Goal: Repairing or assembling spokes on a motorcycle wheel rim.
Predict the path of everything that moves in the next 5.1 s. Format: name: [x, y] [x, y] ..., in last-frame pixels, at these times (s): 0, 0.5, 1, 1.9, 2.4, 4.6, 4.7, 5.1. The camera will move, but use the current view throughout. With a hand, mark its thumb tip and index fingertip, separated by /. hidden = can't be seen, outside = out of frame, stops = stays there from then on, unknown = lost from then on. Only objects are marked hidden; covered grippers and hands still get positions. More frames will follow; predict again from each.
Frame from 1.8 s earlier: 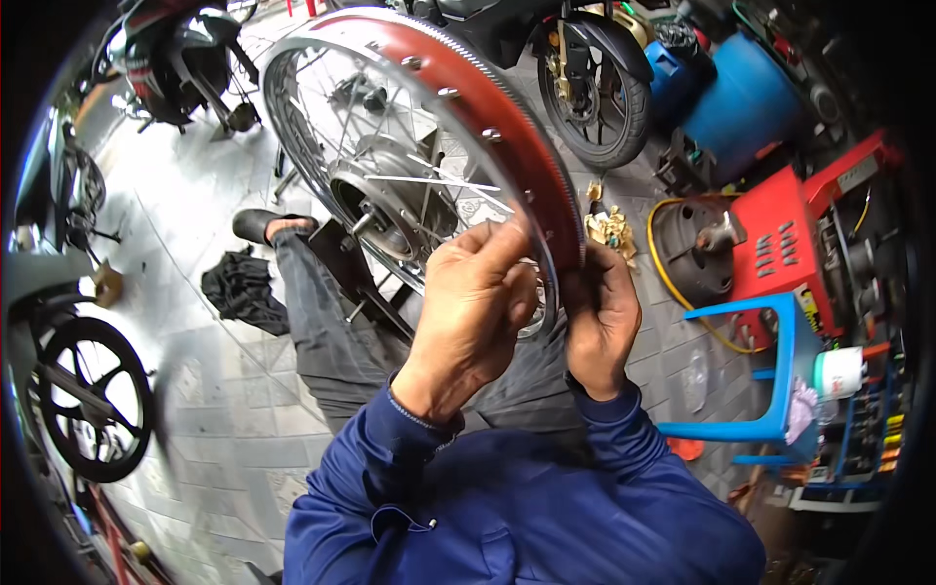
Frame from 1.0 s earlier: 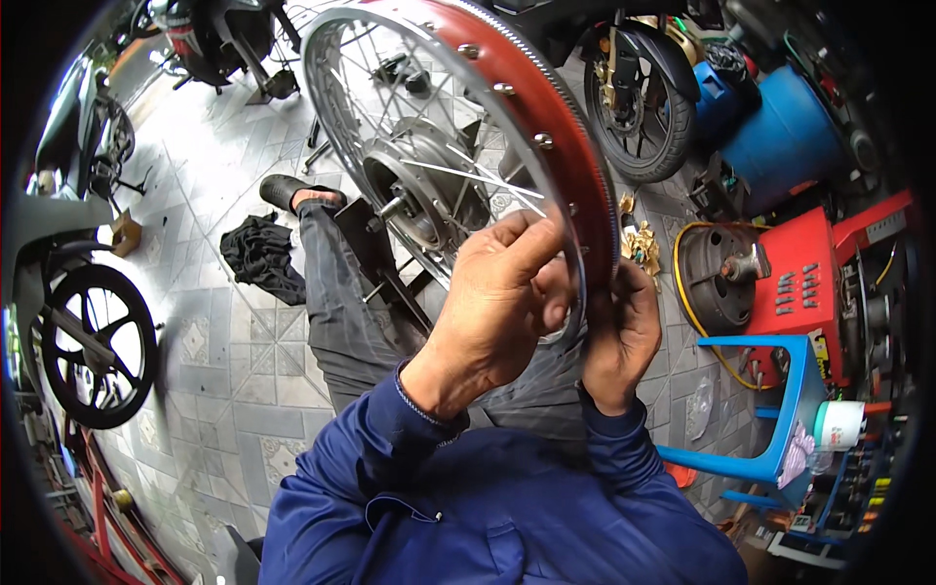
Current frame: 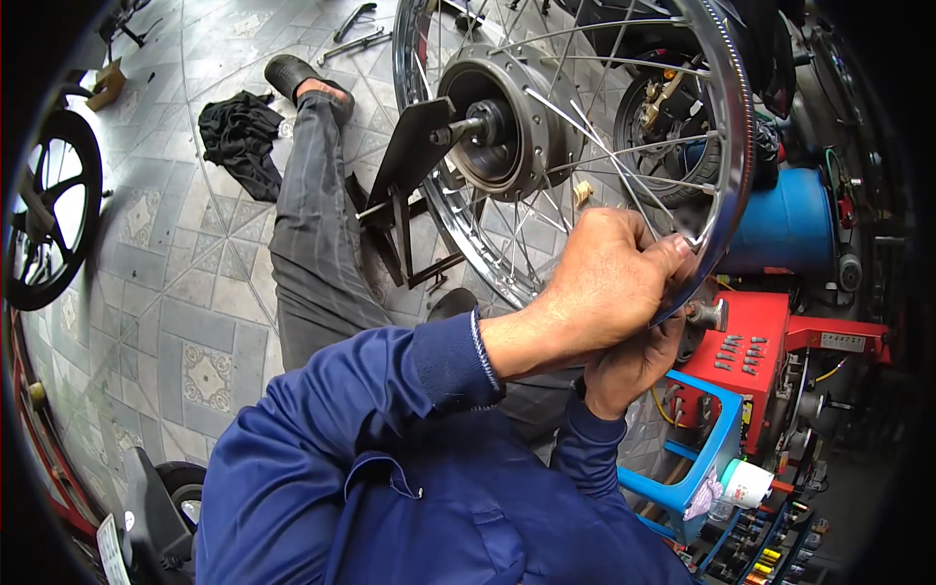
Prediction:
chrome spoked motorcycle wheel with red rim bed: [526, 124] [529, 123] [532, 125] [555, 117] [485, 134] [558, 121] [511, 110] [529, 132]
left hand: [674, 233]/[651, 271] [635, 297]/[636, 294] [672, 271]/[676, 285] [618, 270]/[622, 271] [560, 300]/[550, 299] [662, 278]/[654, 271] [629, 272]/[645, 252] [643, 298]/[662, 282]
right hand: [641, 313]/[661, 281] [633, 318]/[650, 290] [630, 328]/[646, 304] [581, 304]/[600, 276] [530, 320]/[526, 307] [630, 330]/[655, 304] [618, 314]/[643, 270] [632, 339]/[649, 291]

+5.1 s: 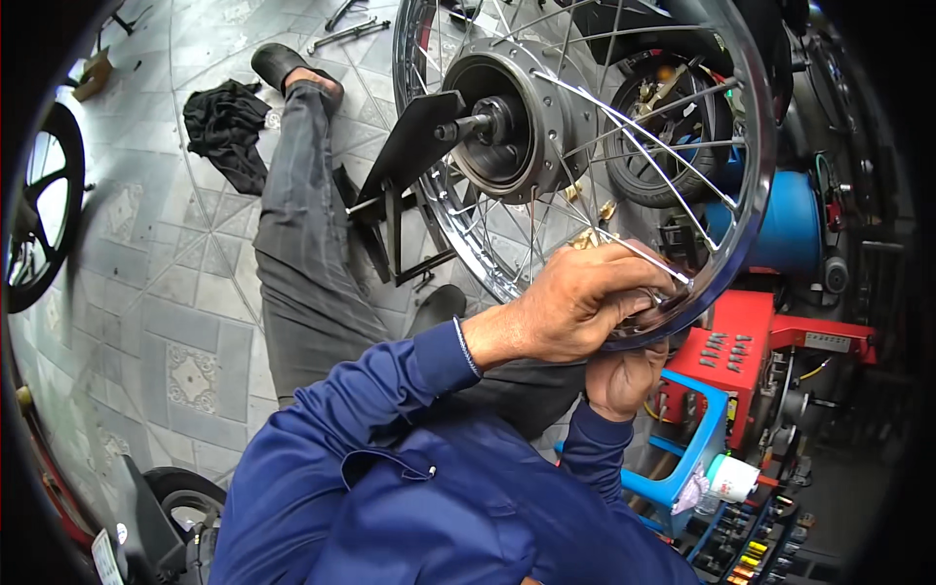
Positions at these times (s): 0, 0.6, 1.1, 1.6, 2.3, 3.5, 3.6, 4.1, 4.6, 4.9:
chrome spoked motorcycle wheel with red rim bed: [534, 129] [540, 123] [537, 120] [532, 119] [524, 128] [538, 126] [531, 123] [541, 124] [552, 117] [546, 119]
left hand: [647, 303]/[666, 287] [648, 306]/[663, 285] [601, 316]/[619, 302] [543, 300]/[532, 285] [536, 294]/[523, 293] [621, 307]/[652, 286] [647, 280]/[665, 258] [596, 318]/[625, 296] [520, 299]/[539, 321] [526, 304]/[548, 322]
right hand: [631, 341]/[648, 293] [636, 342]/[648, 297] [604, 330]/[607, 291] [568, 322]/[565, 292] [569, 318]/[553, 287] [612, 341]/[666, 298] [617, 343]/[673, 299] [661, 303]/[639, 279] [542, 309]/[541, 299] [534, 305]/[530, 301]

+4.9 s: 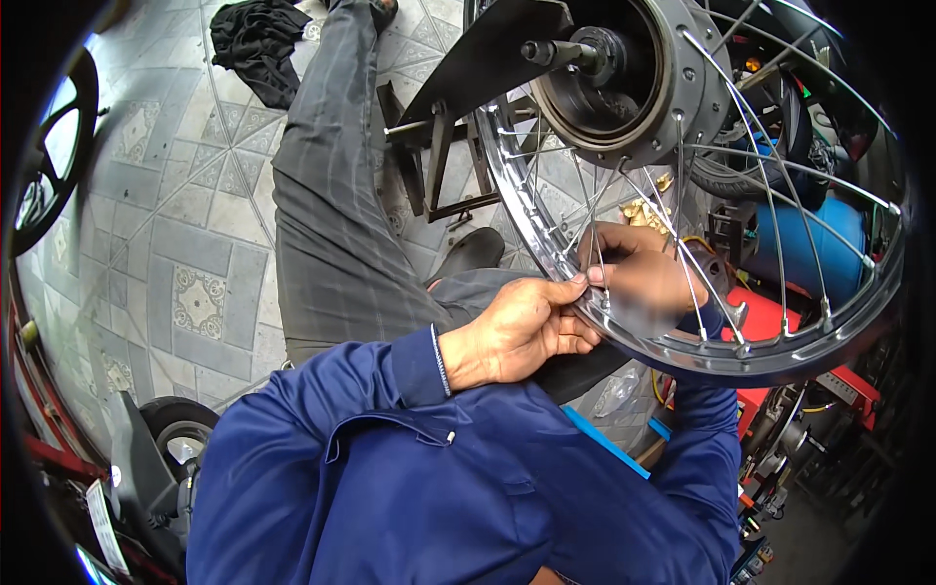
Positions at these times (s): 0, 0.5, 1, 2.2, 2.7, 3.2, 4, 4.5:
left hand: [579, 276]/[599, 302] [566, 264]/[588, 291] [568, 261]/[586, 287] outside outside outside unknown
right hand: [590, 280]/[585, 273] [585, 276]/[594, 278] [585, 282]/[598, 279] [619, 306]/[624, 311] [585, 283]/[593, 290] [569, 276]/[579, 273] [534, 229]/[541, 227] [523, 222]/[531, 216]

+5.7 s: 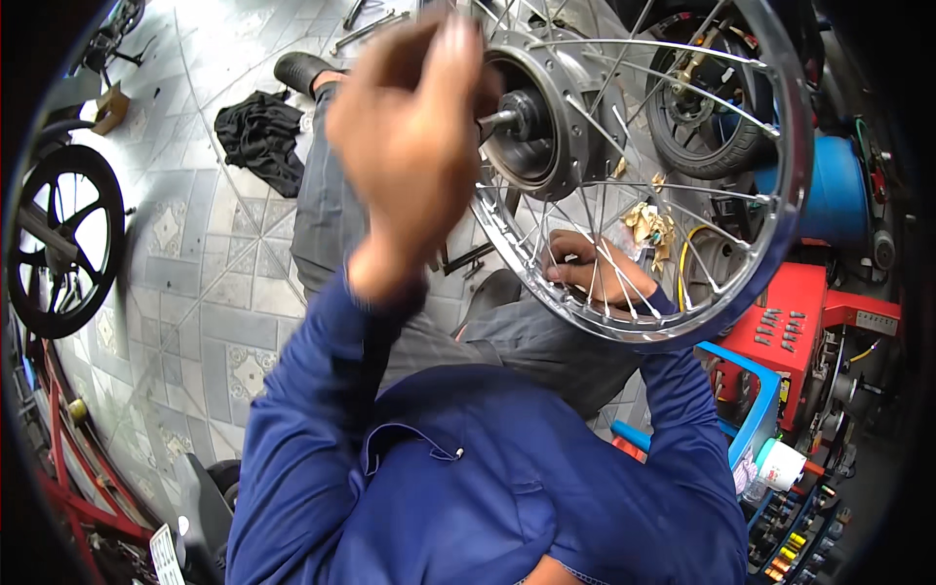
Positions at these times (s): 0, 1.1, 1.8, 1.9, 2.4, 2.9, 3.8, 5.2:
chrome spoked motorcycle wheel with red rim bed: [570, 124] [544, 115] [547, 116] [546, 117] [544, 116] [557, 109] [571, 103] [691, 197]
left hand: [465, 48]/[470, 35] [558, 285]/[536, 284] [564, 291]/[545, 289] [562, 290]/[542, 287] [564, 290]/[544, 290] [580, 292]/[561, 288] [563, 296]/[554, 280] [635, 171]/[634, 113]
right hand: [547, 274]/[553, 270] [587, 275]/[578, 267] [592, 277]/[585, 272] [591, 278]/[584, 271] [595, 285]/[590, 269] [591, 271]/[583, 268] [590, 291]/[580, 257] [685, 312]/[717, 265]

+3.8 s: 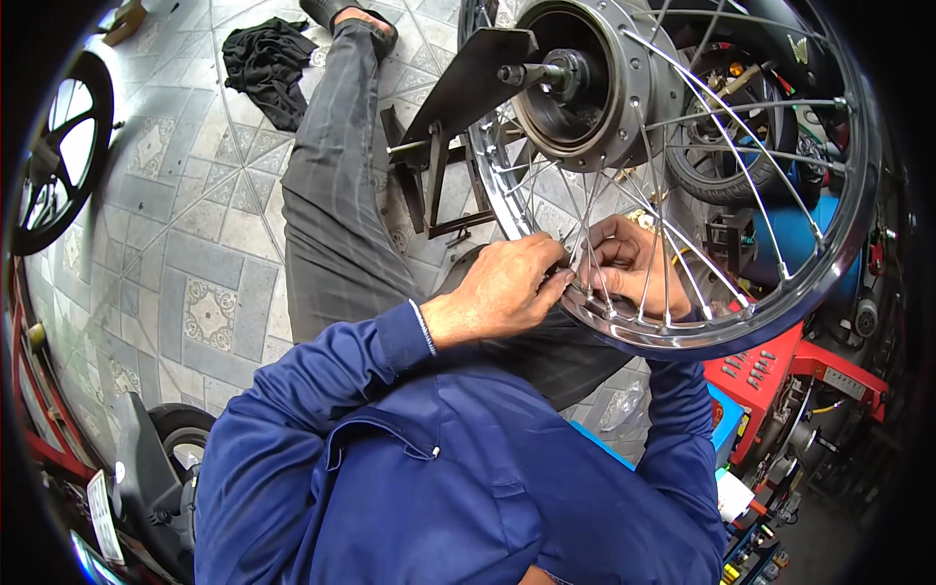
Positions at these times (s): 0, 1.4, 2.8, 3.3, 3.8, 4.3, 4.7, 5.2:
chrome spoked motorcycle wheel with red rim bed: [614, 85] [747, 195] [757, 157] [759, 153] [715, 141] [614, 100] [620, 118] [634, 131]
left hand: [561, 279]/[555, 261] [703, 149]/[714, 92] [744, 22]/outside [745, 41]/[754, 23] [730, 155]/[770, 132] [641, 306]/[680, 307] [523, 276]/[519, 267] [500, 210]/[508, 215]
right hand: [593, 279]/[586, 243] [708, 317]/[747, 276] [783, 251]/[816, 213] [756, 263]/[785, 216] [673, 311]/[704, 271] [608, 333]/[629, 306] [587, 286]/[568, 271] [533, 227]/[525, 220]

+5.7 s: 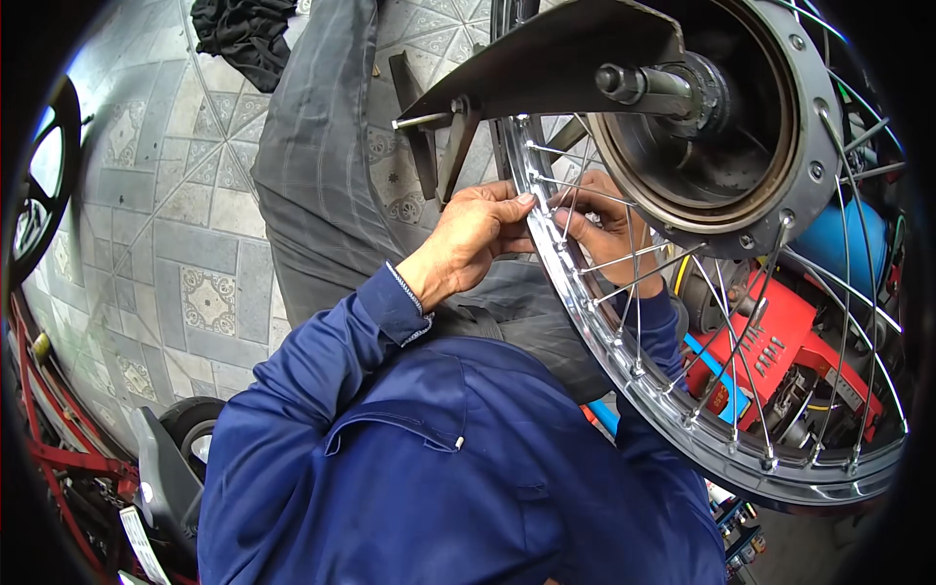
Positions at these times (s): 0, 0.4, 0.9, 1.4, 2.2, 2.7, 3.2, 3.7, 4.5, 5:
chrome spoked motorcycle wheel with red rim bed: [724, 120] [731, 112] [700, 96] [674, 72] [677, 77] [669, 109] [776, 236] [820, 272] [782, 212] [715, 129]
left hand: [528, 196]/[542, 202] [529, 201]/[542, 208] [538, 242]/[551, 240] [545, 276]/[550, 270] [584, 307]/[594, 299] [597, 312]/[584, 306] [588, 351]/[631, 358] [629, 331]/[664, 268] [669, 405]/[694, 420] [666, 398]/[698, 408]
right hand: [559, 217]/[554, 204] [554, 218]/[562, 212] [577, 253]/[574, 242] [588, 291]/[582, 275] [603, 312]/[602, 270] [568, 325]/[591, 313] [635, 391]/[683, 387] [693, 443]/[752, 400] [681, 429]/[731, 391] [669, 406]/[715, 372]

